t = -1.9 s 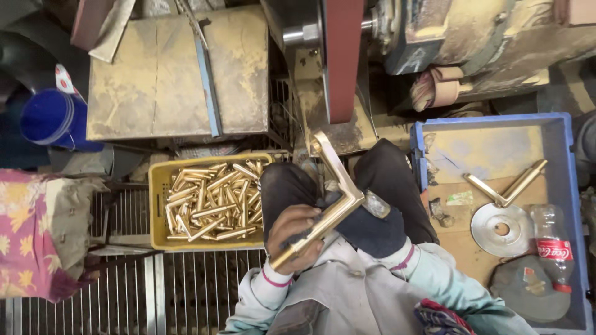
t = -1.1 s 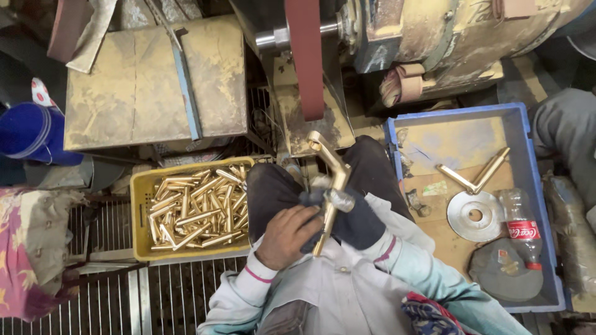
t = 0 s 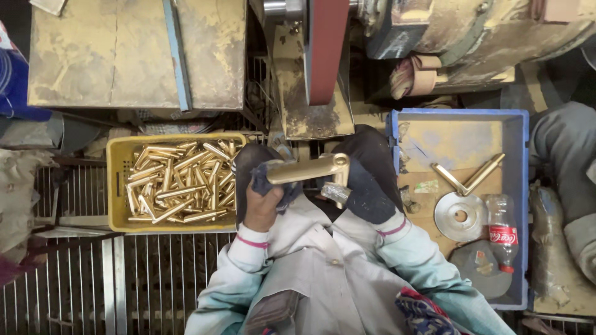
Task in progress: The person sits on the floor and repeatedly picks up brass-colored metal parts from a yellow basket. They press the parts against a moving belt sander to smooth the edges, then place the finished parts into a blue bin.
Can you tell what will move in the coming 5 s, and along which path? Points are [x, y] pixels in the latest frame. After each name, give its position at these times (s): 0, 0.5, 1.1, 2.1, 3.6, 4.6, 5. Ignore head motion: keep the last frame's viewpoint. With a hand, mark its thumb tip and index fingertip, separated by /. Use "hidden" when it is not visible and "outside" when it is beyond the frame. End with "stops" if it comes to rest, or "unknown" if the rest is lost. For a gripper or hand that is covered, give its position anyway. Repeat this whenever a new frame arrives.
brass L-shaped handle: [321, 167] [321, 145] [319, 131] [331, 131] [330, 179] [323, 121] [331, 126]
dark blue rag: [272, 180] [293, 164] [296, 146] [291, 136] [252, 172] [284, 129] [290, 135]
left hand: [278, 191]/[279, 165] [313, 166]/[300, 147] [310, 144]/[298, 130] [281, 120]/[290, 125] [267, 180]/[248, 162] [292, 124]/[288, 118] [292, 125]/[295, 132]
right hand: [328, 188]/[326, 160] [325, 152]/[323, 132] [320, 141]/[318, 126] [317, 140]/[326, 128] [343, 182]/[344, 154] [325, 137]/[326, 118] [323, 136]/[322, 128]

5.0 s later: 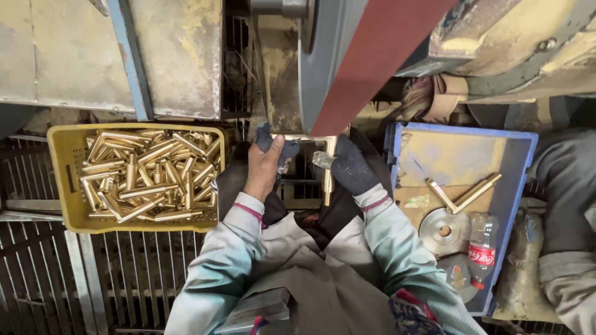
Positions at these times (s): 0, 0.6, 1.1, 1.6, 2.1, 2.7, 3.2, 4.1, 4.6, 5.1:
brass L-shaped handle: [326, 141] [319, 135] [329, 211] [323, 215] [323, 147] [333, 145] [335, 173] [349, 158] [341, 145] [322, 139]
dark blue rag: [277, 146] [272, 138] [246, 189] [262, 211] [275, 151] [278, 139] [277, 170] [311, 149] [305, 145] [286, 140]
left hand: [280, 136]/[283, 140] [282, 135]/[276, 120] [258, 202]/[238, 179] [286, 224]/[275, 188] [286, 152]/[283, 142] [287, 134]/[288, 137] [297, 175]/[284, 147] [318, 152]/[326, 148] [310, 140]/[318, 140] [291, 133]/[298, 134]
right hand: [316, 156]/[315, 143] [318, 152]/[320, 136] [343, 216]/[355, 187] [339, 225]/[355, 196] [328, 170]/[332, 146] [321, 152]/[320, 139] [357, 177]/[350, 157] [350, 186]/[365, 167] [340, 166]/[355, 148] [320, 156]/[329, 141]

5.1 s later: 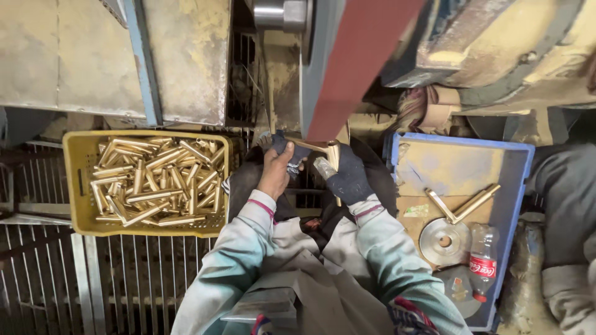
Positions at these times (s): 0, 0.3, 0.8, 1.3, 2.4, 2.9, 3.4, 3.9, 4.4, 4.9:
brass L-shaped handle: [321, 148] [348, 155] [329, 149] [331, 151] [345, 154] [340, 150] [328, 154] [348, 144] [366, 230] [359, 251]
dark blue rag: [287, 149] [310, 154] [293, 148] [288, 149] [306, 150] [302, 146] [286, 146] [313, 145] [297, 228] [298, 276]
left hand: [292, 142]/[299, 143] [316, 150]/[322, 151] [299, 142]/[306, 144] [293, 142]/[300, 145] [312, 145]/[318, 147] [308, 139]/[313, 137] [293, 138]/[300, 142] [322, 134]/[326, 136] [323, 243]/[322, 212] [320, 287]/[319, 250]
right hand: [319, 164]/[328, 149] [343, 175]/[357, 158] [325, 164]/[332, 150] [317, 162]/[324, 157] [334, 168]/[340, 161] [331, 166]/[336, 156] [311, 156]/[319, 154] [342, 162]/[346, 153] [386, 237]/[402, 201] [369, 236]/[386, 206]

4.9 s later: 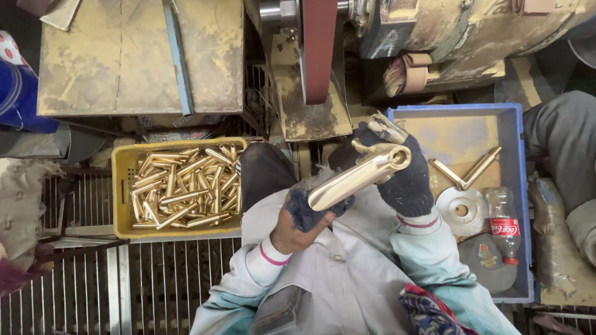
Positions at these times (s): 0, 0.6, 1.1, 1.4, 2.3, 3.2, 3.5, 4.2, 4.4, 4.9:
brass L-shaped handle: [361, 174] [366, 169] [340, 161] [308, 164] [223, 205] hidden hidden hidden hidden hidden
dark blue rag: [312, 207] [309, 195] [296, 191] [274, 198] [215, 228] [212, 220] [216, 217] [218, 204] [219, 200] [220, 191]
left hand: [333, 215]/[327, 181] [322, 209]/[317, 181] [309, 203]/[300, 180] [284, 196]/[282, 185] [206, 212]/[206, 215] [217, 206]/[213, 207] [226, 215]/[218, 212] [228, 195]/[224, 194] [236, 195]/[232, 192] [227, 185]/[217, 181]
right hand: [368, 158]/[377, 127] [383, 134]/[361, 121] [336, 155]/[331, 138] [309, 157]/[301, 146] [286, 175]/[277, 172] [286, 173]/[279, 172] [280, 173]/[274, 175] [281, 175]/[273, 177] [287, 172]/[279, 177] [296, 170]/[284, 179]

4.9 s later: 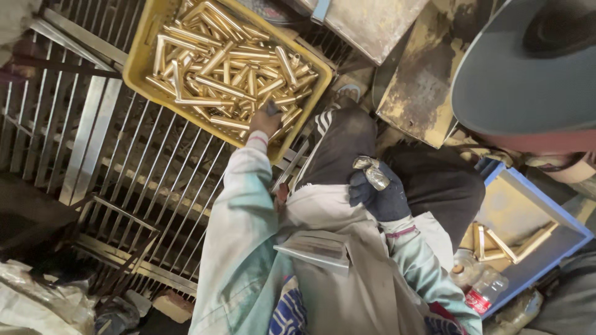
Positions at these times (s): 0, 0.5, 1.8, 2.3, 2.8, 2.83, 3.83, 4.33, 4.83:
dark blue rag: [272, 109] [282, 142] [279, 133] [346, 149] [361, 126] [362, 126] [366, 133] [362, 132] [361, 131]
left hand: [284, 109]/[274, 94] [291, 138]/[283, 137] [292, 135]/[283, 125] [346, 161]/[351, 133] [362, 133]/[361, 113] [363, 135]/[362, 114] [363, 143]/[368, 121] [360, 142]/[365, 118] [359, 141]/[363, 118]
right hand: [380, 167]/[359, 164] [379, 165]/[359, 162] [367, 165]/[354, 158] [374, 158]/[366, 148] [384, 161]/[374, 152] [384, 160]/[375, 152] unknown

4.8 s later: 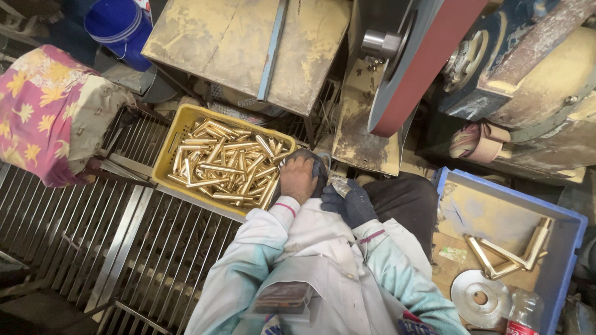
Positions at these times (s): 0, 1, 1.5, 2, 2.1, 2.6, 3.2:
left hand: [318, 178]/[313, 158] [318, 178]/[313, 158] [318, 178]/[313, 158] [319, 178]/[314, 158] [319, 178]/[315, 157] [321, 181]/[328, 164] [322, 181]/[330, 163]

